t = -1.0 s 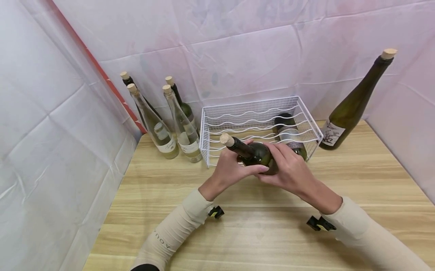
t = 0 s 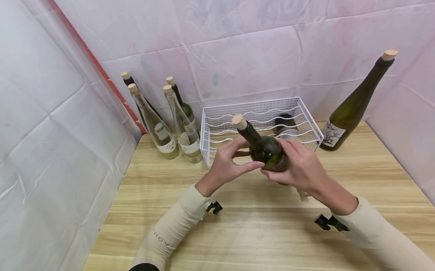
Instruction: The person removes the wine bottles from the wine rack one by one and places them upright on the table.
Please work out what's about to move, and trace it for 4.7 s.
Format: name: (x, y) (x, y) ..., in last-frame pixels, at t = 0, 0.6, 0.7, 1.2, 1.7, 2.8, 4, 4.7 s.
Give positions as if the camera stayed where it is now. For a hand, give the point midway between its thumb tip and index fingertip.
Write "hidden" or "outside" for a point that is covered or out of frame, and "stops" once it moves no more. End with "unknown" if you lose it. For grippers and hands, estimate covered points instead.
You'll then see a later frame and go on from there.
dark green wine bottle with cork: (268, 153) (285, 148) (290, 147) (313, 142) (329, 137) (348, 133) stops
dark green wine bottle with gray label: (288, 131) (288, 131) (288, 131) (288, 131) (288, 131) (288, 131) (296, 140) (298, 142)
left hand: (267, 154) (273, 156) (276, 158) (287, 166) (292, 165) (307, 158) (313, 159) (313, 159)
right hand: (278, 156) (295, 149) (299, 149) (320, 145) (338, 140) (358, 137) (353, 137) (350, 137)

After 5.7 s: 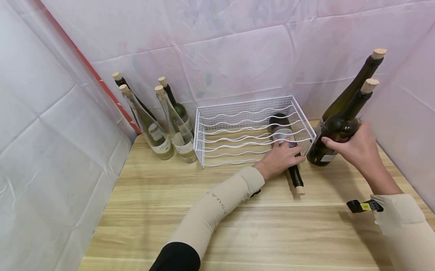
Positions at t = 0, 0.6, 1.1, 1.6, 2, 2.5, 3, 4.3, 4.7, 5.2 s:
dark green wine bottle with gray label: (285, 144) (285, 145) (284, 146) (283, 148) (282, 151) (280, 151) (279, 152) (275, 158) stops
left hand: (307, 156) (307, 156) (305, 157) (302, 159) (300, 160) (296, 162) (293, 164) (288, 168) (286, 166) (282, 163)
right hand: (342, 136) (342, 136) (345, 134) (353, 130) (357, 130) (358, 134) (343, 140) (318, 149) (314, 150) (306, 154)

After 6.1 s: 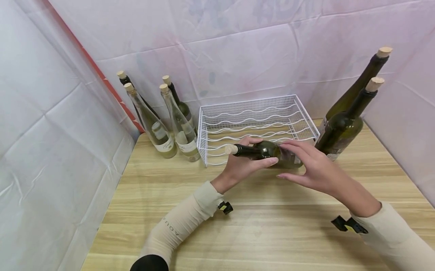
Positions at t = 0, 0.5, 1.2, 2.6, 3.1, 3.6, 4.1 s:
dark green wine bottle with gray label: (272, 154) (269, 153) (269, 153) (276, 159) (280, 157) (286, 157) (296, 155)
left hand: (278, 152) (274, 146) (276, 146) (281, 160) (282, 163) (276, 156) (265, 152)
right hand: (289, 161) (281, 158) (280, 156) (289, 161) (293, 160) (297, 159) (308, 159)

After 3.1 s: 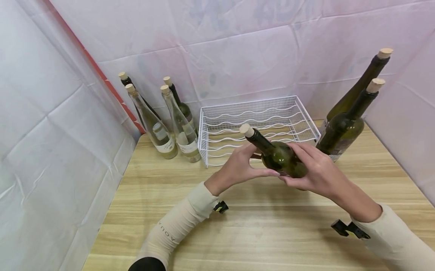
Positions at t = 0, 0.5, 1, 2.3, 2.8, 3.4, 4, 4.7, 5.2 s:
dark green wine bottle with gray label: (281, 157) (287, 158) (297, 156) (330, 152) (349, 148) (378, 140) (390, 135) (393, 129) (389, 128)
left hand: (283, 163) (277, 157) (266, 153) (252, 147) stops
right hand: (294, 161) (298, 160) (309, 160) (344, 159) (361, 154) (391, 143) (408, 130) (413, 124) (409, 122)

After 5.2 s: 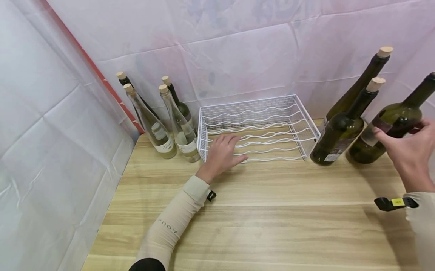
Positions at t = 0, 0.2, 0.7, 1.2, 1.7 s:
right hand: (409, 122) (410, 122) (409, 123) (406, 123) (399, 124)

